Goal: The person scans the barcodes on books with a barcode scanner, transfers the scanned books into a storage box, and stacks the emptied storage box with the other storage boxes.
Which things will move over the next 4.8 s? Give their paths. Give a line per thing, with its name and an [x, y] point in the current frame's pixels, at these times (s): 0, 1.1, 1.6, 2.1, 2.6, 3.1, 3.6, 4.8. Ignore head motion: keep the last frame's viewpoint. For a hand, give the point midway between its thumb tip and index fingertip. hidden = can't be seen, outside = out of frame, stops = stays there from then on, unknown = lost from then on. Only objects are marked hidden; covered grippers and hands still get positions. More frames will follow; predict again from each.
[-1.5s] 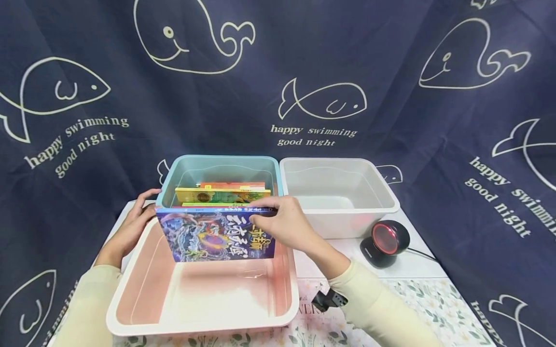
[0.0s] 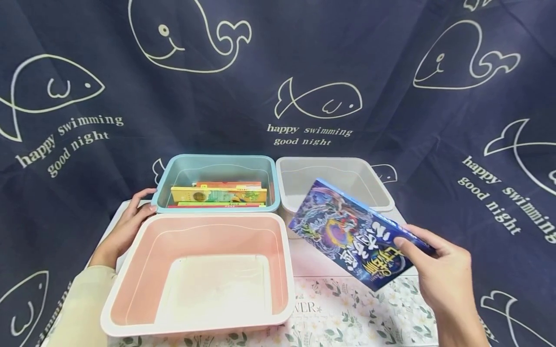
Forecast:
blue illustrated book: [356, 234] [387, 286] [385, 264] [354, 190] [300, 159] [254, 147] [225, 158] [216, 182]
right hand: [403, 232] [424, 290] [424, 266] [402, 185] [339, 148] [290, 133] [255, 141] [244, 177]

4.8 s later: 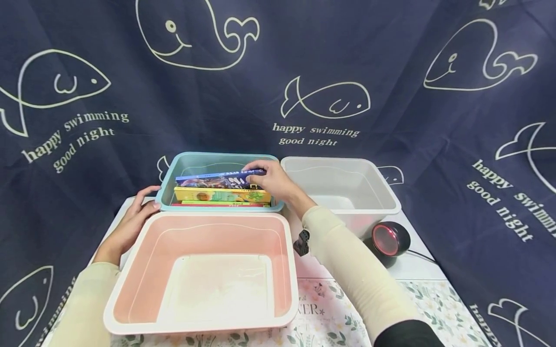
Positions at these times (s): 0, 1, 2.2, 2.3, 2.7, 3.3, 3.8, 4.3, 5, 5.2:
pink plastic storage box: [206, 272] [206, 272] [207, 272] [209, 272] [228, 266] [284, 224] [318, 196] [340, 176] [353, 162] [353, 161]
left hand: [164, 196] [136, 240] [126, 274] [127, 275] [131, 264] [184, 211] [233, 174] [270, 150] [296, 136] [295, 134]
right hand: [248, 176] [284, 212] [297, 266] [299, 265] [334, 253] [393, 208] [418, 174] [423, 153] [427, 141] [424, 140]

